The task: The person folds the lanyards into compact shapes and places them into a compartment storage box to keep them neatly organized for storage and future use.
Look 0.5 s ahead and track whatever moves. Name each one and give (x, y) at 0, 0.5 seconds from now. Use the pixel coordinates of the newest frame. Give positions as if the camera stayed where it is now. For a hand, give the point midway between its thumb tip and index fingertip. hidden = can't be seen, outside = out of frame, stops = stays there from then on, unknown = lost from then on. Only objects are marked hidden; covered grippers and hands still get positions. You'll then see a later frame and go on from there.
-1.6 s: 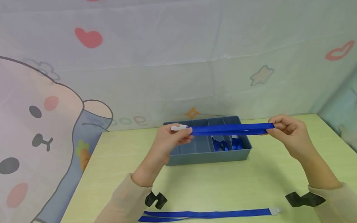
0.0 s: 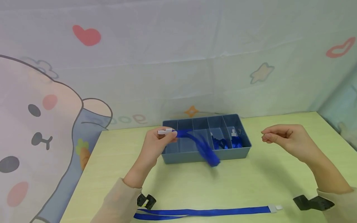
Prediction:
blue lanyard with white clip: (196, 141) (218, 148)
left hand: (176, 133) (196, 134)
right hand: (255, 134) (219, 132)

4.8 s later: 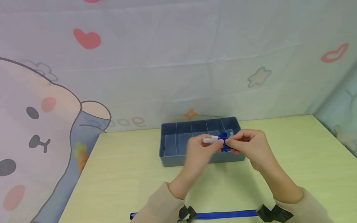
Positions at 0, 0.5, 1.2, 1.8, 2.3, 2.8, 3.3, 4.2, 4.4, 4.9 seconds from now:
blue lanyard with white clip: (223, 141) (221, 140) (220, 138) (220, 140) (222, 145) (221, 145) (222, 149) stops
left hand: (218, 140) (219, 141) (218, 142) (219, 144) (213, 142) (208, 143) (207, 146) stops
right hand: (223, 139) (221, 137) (218, 140) (218, 142) (218, 146) (223, 143) (228, 148) (230, 153) (230, 154) (232, 156)

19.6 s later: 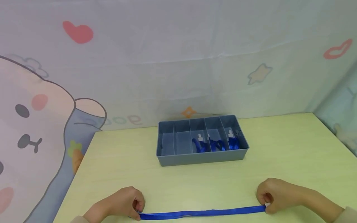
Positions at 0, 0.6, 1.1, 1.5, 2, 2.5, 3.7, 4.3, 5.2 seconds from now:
blue lanyard with white clip: (202, 213) (202, 201) (202, 175) (203, 165) (203, 158) (206, 158) (212, 148) (214, 142) (219, 145)
left hand: (141, 209) (137, 202) (134, 178) (135, 171) (132, 164) (134, 160) (141, 151) (143, 147) (158, 133)
right hand: (258, 202) (261, 191) (264, 167) (266, 156) (268, 151) (270, 149) (277, 138) (281, 129) (279, 121)

